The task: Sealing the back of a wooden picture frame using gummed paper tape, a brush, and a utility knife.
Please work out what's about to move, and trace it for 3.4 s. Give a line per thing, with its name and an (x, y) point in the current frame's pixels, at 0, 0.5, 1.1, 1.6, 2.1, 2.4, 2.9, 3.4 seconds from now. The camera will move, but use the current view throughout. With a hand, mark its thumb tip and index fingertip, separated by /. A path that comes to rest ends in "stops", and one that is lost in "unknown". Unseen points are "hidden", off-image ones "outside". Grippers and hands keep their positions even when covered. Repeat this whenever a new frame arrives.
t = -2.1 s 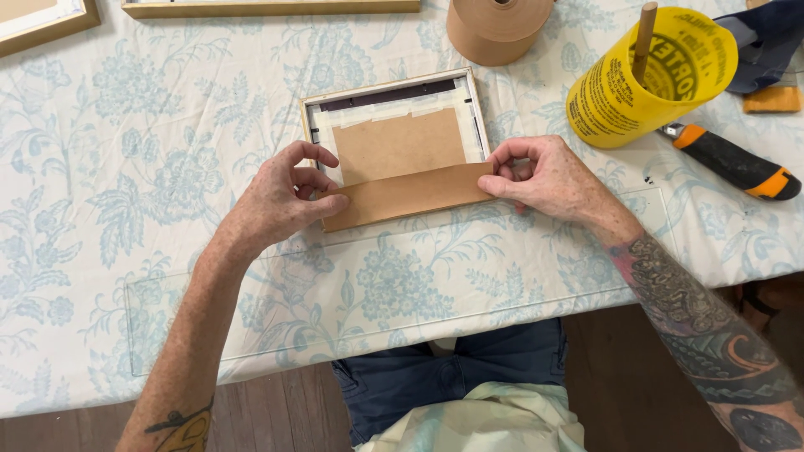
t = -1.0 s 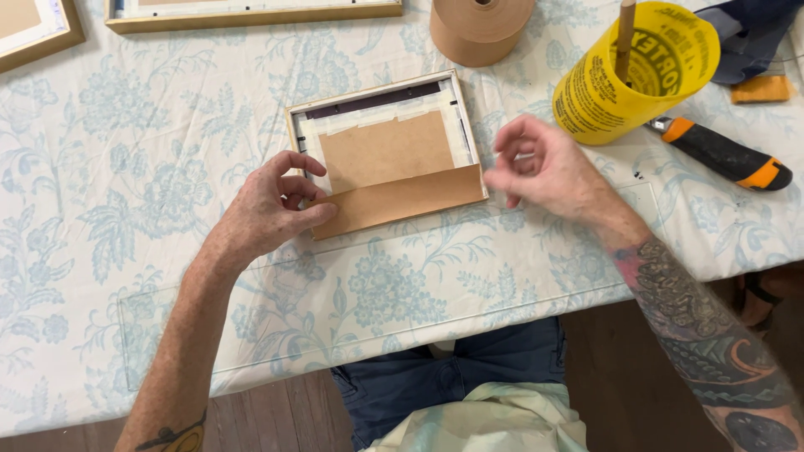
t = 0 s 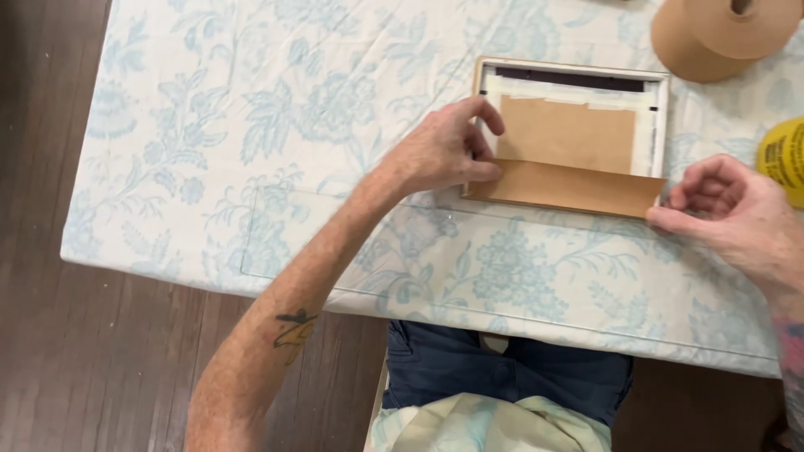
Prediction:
left hand: (491, 174)/(496, 139) (492, 186)/(497, 142) (483, 198)/(491, 152) (456, 184)/(454, 210) (462, 183)/(456, 207) (493, 216)/(494, 195) (532, 221)/(529, 200) (501, 214)/(492, 197)
right hand: (654, 219)/(686, 189) (655, 218)/(687, 189) (651, 217)/(685, 190) (649, 219)/(685, 192) (651, 218)/(685, 192) (616, 239)/(631, 232) (540, 250)/(536, 219) (612, 255)/(611, 238)

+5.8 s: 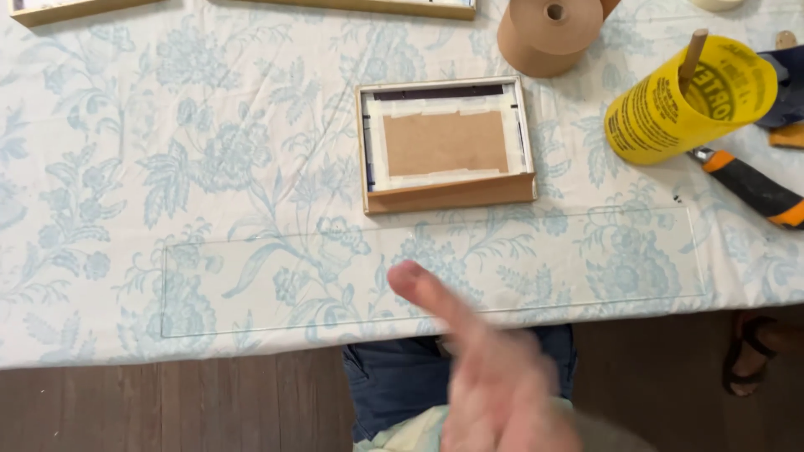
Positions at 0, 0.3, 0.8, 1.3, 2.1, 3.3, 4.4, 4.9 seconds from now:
left hand: (600, 434)/(598, 361) (389, 248)/(380, 225) (360, 219)/(360, 214) (358, 216)/(358, 218) (357, 216)/(357, 222) (373, 223)/(379, 222) (375, 206)/(368, 223) (376, 209)/(368, 221)
right hand: (410, 363)/(410, 281) (467, 228)/(466, 222) (463, 211)/(461, 205) (410, 214)/(410, 210) (374, 213)/(376, 209) (523, 209)/(522, 204) (423, 228)/(421, 213) (425, 225)/(421, 212)

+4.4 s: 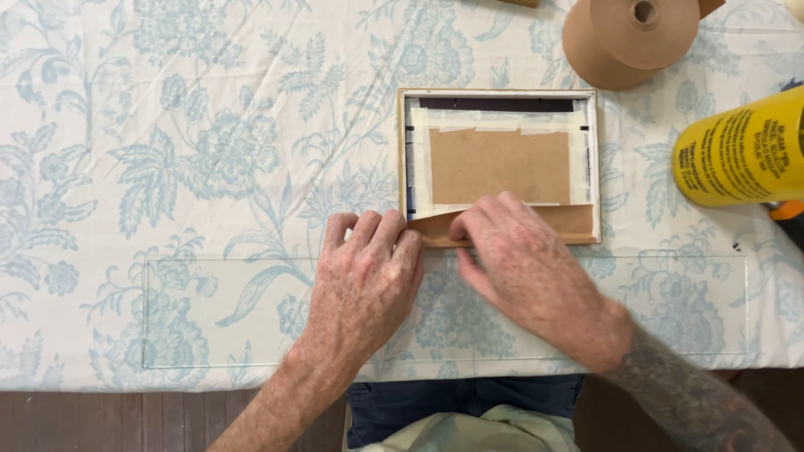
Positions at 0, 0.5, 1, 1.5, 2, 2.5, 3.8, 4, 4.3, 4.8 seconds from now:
dark navy cloth: outside outside outside outside outside outside outside outside outside (776, 416)
left hand: (414, 236)/(404, 257) (414, 239)/(405, 254) (414, 239)/(405, 255) (423, 250)/(434, 248) (429, 245)/(440, 254) (440, 242)/(442, 250) (438, 252)/(444, 239) (420, 281)/(432, 248) (468, 303)/(478, 269) outside
right hand: (461, 256)/(460, 238) (464, 255)/(463, 241) (577, 248)/(584, 240) (526, 256)/(529, 239) (494, 259)/(495, 240) (485, 245)/(477, 243) (602, 255)/(613, 236) outside outside outside

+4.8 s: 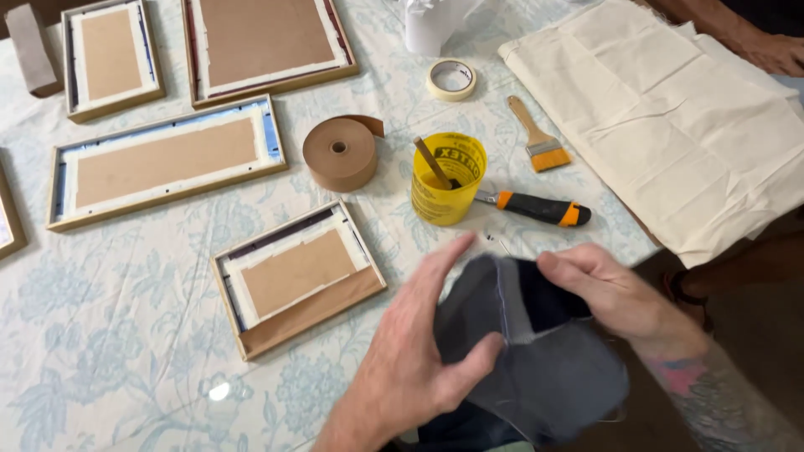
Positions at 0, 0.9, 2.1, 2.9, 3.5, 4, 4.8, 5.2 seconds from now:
dark navy cloth: (528, 342) (466, 351) (291, 285) (221, 302) (212, 300) (232, 295) (347, 209) (363, 250)
left hand: (492, 327)/(476, 246) (461, 338)/(480, 315) (373, 359)/(315, 328) (370, 362)/(308, 330) (343, 356)/(295, 331) (338, 350)/(296, 330) (333, 347)/(297, 330) (336, 344)/(302, 325)
right hand: (542, 253)/(530, 291) (576, 370)/(549, 313) (317, 301)/(308, 307) (255, 332)/(244, 336) (249, 327)/(224, 334) (258, 334)/(252, 342) (391, 247)/(359, 252) (392, 283)/(371, 290)

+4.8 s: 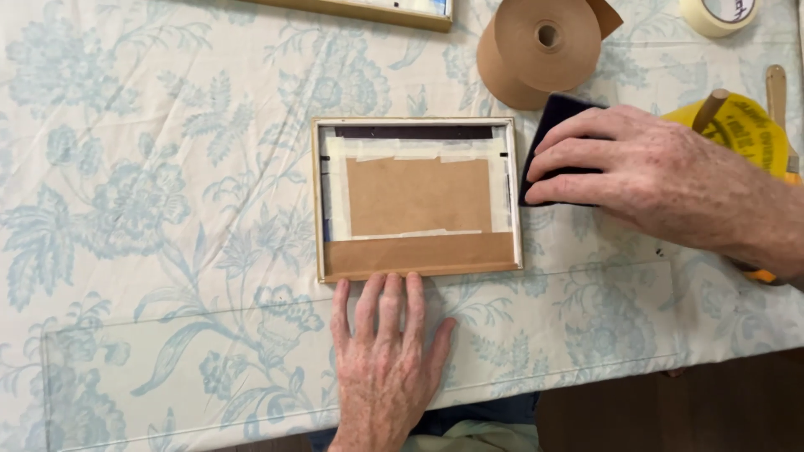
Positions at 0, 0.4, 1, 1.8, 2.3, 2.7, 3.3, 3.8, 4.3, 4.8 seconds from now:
dark navy cloth: (563, 148) (536, 208) (523, 191) (436, 216) (351, 211) (352, 216) (353, 209) (362, 257) (415, 240) (445, 239)
left hand: (451, 316)/(413, 277) (455, 313)/(421, 273) (461, 317)/(420, 269) (464, 318)/(418, 270) (462, 323)/(415, 266) (468, 327)/(417, 267) (460, 329)/(415, 271) (291, 305)/(295, 250) (328, 313)/(319, 223) (334, 291)/(320, 223)
right hand: (571, 219)/(529, 208) (536, 258)/(507, 255) (523, 236)/(505, 246) (416, 251)/(391, 250) (355, 259)/(332, 254) (342, 267)/(325, 262) (343, 269)/(325, 261) (353, 257)/(325, 255) (419, 273)/(382, 272) (454, 271)/(417, 272)

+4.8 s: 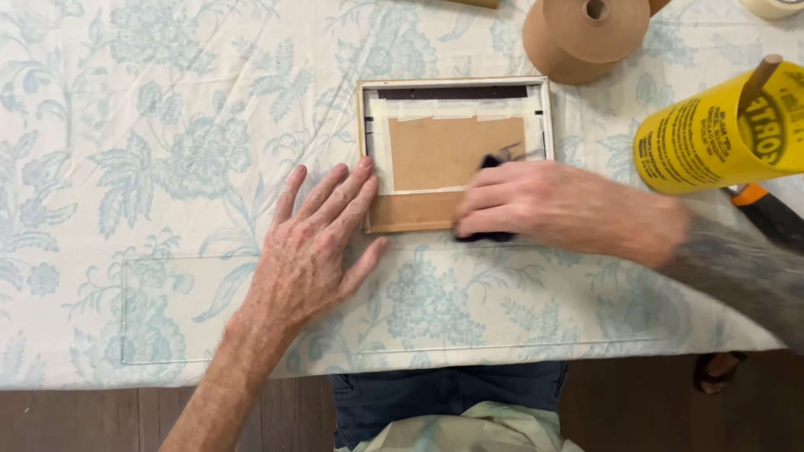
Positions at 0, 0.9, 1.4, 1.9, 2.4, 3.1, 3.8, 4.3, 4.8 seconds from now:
dark navy cloth: (490, 201) (569, 188) (507, 180) (569, 167) (565, 155) (500, 155) (427, 144) (400, 152) (563, 166)
left hand: (383, 241)/(377, 176) (433, 238)/(394, 136) (437, 234)/(389, 134) (434, 237)/(393, 138) (433, 231)/(391, 136) (432, 227)/(384, 130) (400, 234)/(368, 119) (400, 233)/(372, 127) (397, 231)/(374, 131)
right hand: (496, 232)/(461, 230) (564, 235)/(539, 221) (493, 221)/(477, 221) (576, 212)/(540, 214) (564, 199)/(543, 209) (472, 208)/(455, 211) (408, 212)/(390, 208) (375, 223)/(366, 215) (554, 216)/(535, 223)

